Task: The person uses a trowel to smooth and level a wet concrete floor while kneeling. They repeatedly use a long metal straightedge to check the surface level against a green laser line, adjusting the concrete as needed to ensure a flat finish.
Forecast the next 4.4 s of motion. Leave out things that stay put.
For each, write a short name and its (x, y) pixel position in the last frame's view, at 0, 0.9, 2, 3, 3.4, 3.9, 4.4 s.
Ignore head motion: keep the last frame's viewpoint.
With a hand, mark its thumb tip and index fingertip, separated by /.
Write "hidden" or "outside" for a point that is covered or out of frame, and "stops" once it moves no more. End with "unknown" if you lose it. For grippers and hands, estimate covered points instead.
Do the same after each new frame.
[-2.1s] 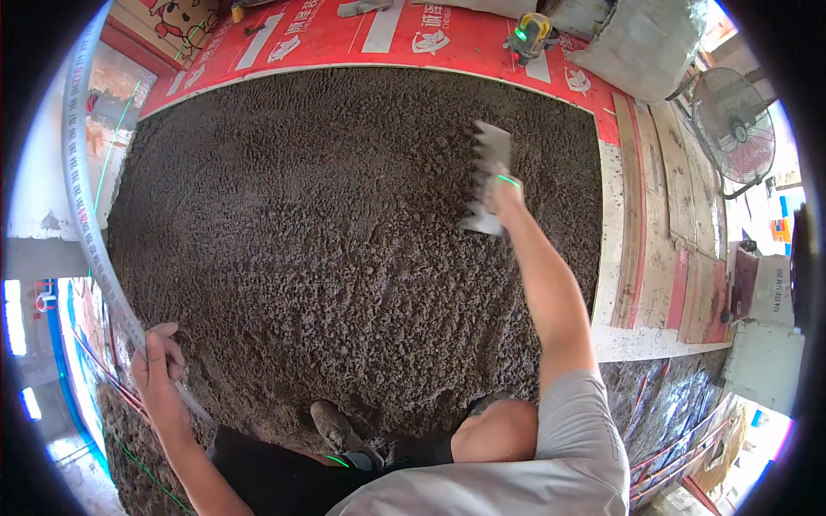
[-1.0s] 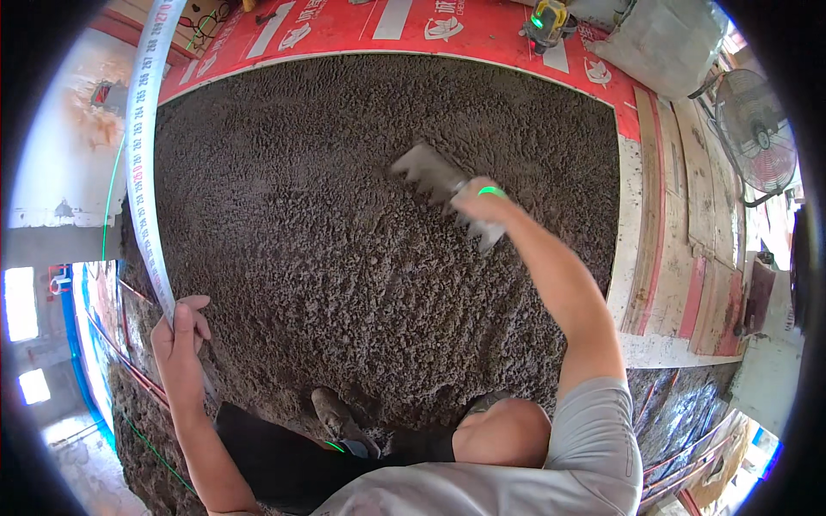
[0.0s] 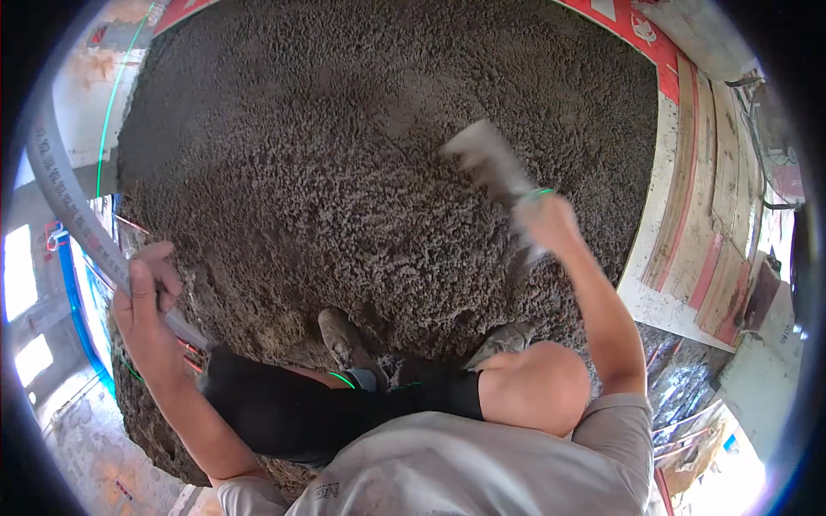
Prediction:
notched steel trowel: (505, 183) (449, 295) (401, 274) (429, 327) stops
long metal straightedge with ruler markings: (93, 239) (118, 282) (109, 278) (285, 335) (288, 345) (294, 339) (145, 151)
left hand: (135, 257)/(165, 248) (146, 279)/(174, 261) (149, 289)/(185, 267) (233, 340)/(224, 268) (268, 329)/(258, 253) (272, 336)/(270, 256) (103, 99)/(117, 58)
right hand: (518, 215)/(524, 226) (449, 336)/(453, 324) (430, 287)/(424, 279) (437, 358)/(436, 350) stops

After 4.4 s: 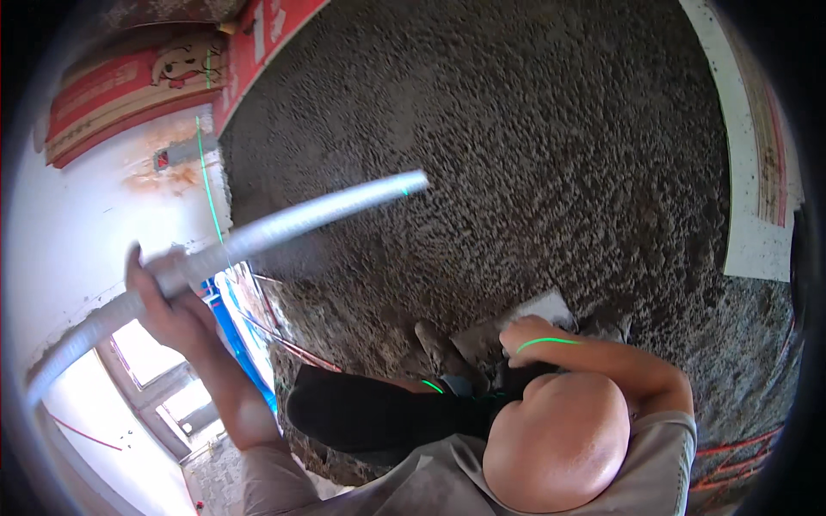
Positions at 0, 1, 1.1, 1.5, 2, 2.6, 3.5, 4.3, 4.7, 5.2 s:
notched steel trowel: (511, 326) (507, 325) (507, 325) (508, 327) (506, 293) (421, 124) (424, 60) (510, 211) (428, 133) (461, 39)
long metal straightedge with ruler markings: (174, 279) (173, 122) (175, 121) (183, 112) (153, 248) (275, 417) hidden hidden hidden hidden
left hand: (139, 275)/(140, 249) (168, 103)/(176, 94) (170, 104)/(179, 95) (177, 98)/(189, 92) (140, 242)/(140, 223) (254, 451)/(260, 442) (246, 403)/(252, 403) (249, 403)/(263, 402) (235, 396)/(253, 397) (242, 402)/(251, 397)
right hand: (518, 361)/(516, 350) (515, 361)/(512, 348) (514, 362)/(511, 349) (514, 362)/(512, 350) (512, 331)/(526, 323) (408, 129)/(428, 130) (411, 55)/(431, 64) (511, 242)/(530, 226) (446, 157)/(461, 141) (460, 39)/(476, 46)

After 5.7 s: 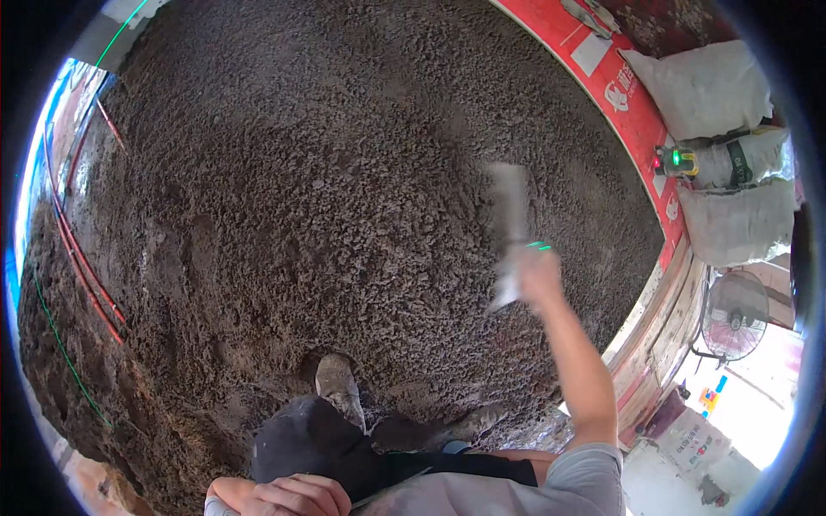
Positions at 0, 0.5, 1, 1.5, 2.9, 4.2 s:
notched steel trowel: (511, 233) (507, 125) (494, 217) (379, 275) (402, 323) (551, 446)
long metal straightedge with ruler markings: (381, 490) (317, 512) outside outside outside (142, 297)
left hand: outside outside outside outside outside (141, 278)/(156, 207)
right hand: (513, 253)/(509, 261) (511, 128)/(509, 132) (497, 236)/(502, 246) (392, 311)/(403, 301) (433, 322)/(434, 320) (526, 465)/(528, 462)

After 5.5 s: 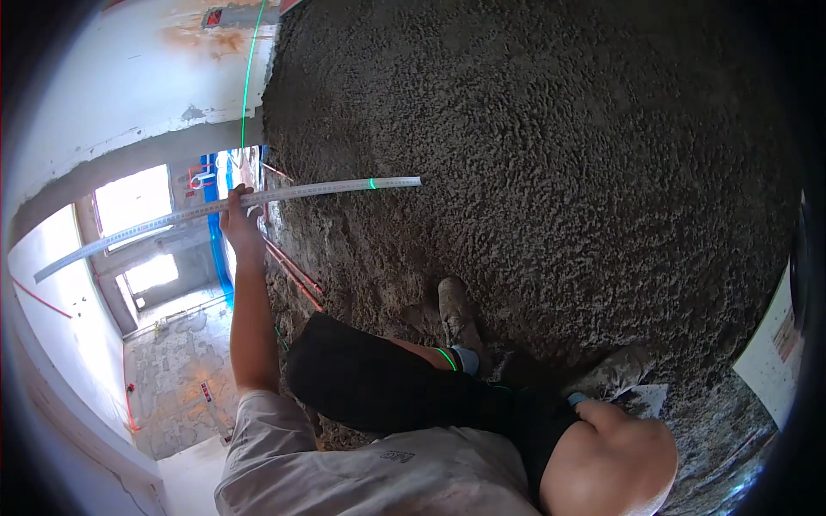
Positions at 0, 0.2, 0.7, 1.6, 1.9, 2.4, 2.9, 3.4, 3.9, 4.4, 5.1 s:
notched steel trowel: (641, 400) (636, 402) (627, 399) (631, 394) (693, 374) (606, 260) (377, 56) (419, 106) (453, 145) (495, 138) (455, 107)
long metal straightedge with ruler markings: (235, 201) (205, 191) (214, 162) (223, 158) (216, 154) (243, 200) (316, 171) (284, 184) (307, 187) (318, 190) (328, 194)
left hand: (229, 193)/(241, 186) (204, 185)/(216, 180) (216, 153)/(227, 151) (229, 147)/(235, 149) (225, 143)/(233, 145) (240, 239)/(256, 254) (288, 223)/(290, 244) (273, 208)/(271, 227) (297, 219)/(294, 240) (310, 224)/(306, 245) (315, 230)/(311, 248)
right hand: (593, 422)/(613, 413) (592, 416)/(613, 404) (588, 408)/(609, 394) (597, 393)/(622, 374) (650, 417)/(671, 399) (565, 338)/(572, 347) (369, 77)/(386, 89) (397, 144)/(419, 159) (418, 190)/(443, 200) (467, 176)/(487, 191) (463, 122)/(479, 126)

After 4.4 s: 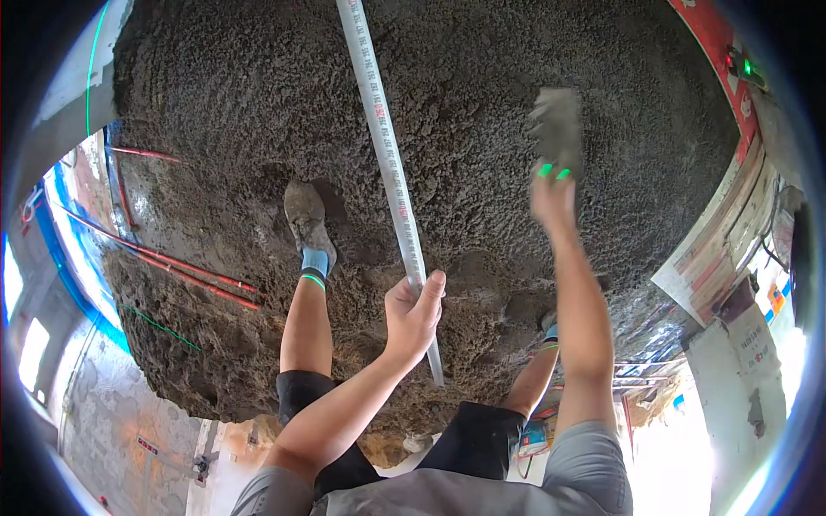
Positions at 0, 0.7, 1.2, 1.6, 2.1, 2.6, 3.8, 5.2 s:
notched steel trowel: (558, 150) (494, 88) (504, 94) (350, 51) (466, 52) (491, 181) (612, 174) (595, 351)
long metal straightedge with ruler markings: (401, 213) (411, 215) (403, 189) (368, 171) (368, 175) (394, 178) (385, 202) outside
left hand: (439, 274)/(433, 299) (443, 278)/(439, 300) (429, 265)/(429, 291) (396, 253)/(403, 280) (399, 248)/(403, 283) (420, 257)/(422, 285) (429, 260)/(420, 287) (535, 508)/(518, 471)
right hand: (531, 181)/(535, 188) (512, 113)/(517, 116) (512, 125)/(517, 115) (407, 65)/(411, 70) (480, 64)/(491, 66) (500, 201)/(507, 202) (606, 189)/(602, 195) (585, 384)/(590, 373)

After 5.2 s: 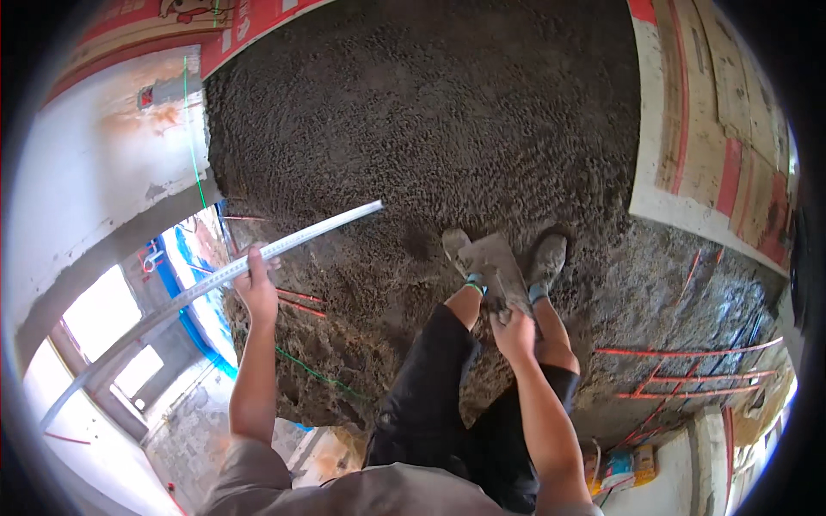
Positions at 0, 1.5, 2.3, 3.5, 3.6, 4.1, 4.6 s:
notched steel trowel: (497, 280) (516, 238) (522, 235) (520, 234) (520, 234) (512, 225) (480, 83)
long metal straightedge with ruler markings: (245, 264) (333, 196) (320, 201) (269, 206) (266, 209) (276, 211) (362, 170)
left hand: (251, 254)/(260, 247) (344, 181)/(339, 175) (329, 187)/(326, 182) (275, 194)/(278, 196) (273, 198)/(275, 199) (279, 200)/(285, 198) (364, 159)/(386, 163)
right hand: (493, 317)/(507, 309) (527, 258)/(526, 257) (533, 255)/(532, 256) (532, 253)/(530, 253) (533, 253)/(530, 251) (524, 243)/(530, 236) (470, 103)/(487, 102)

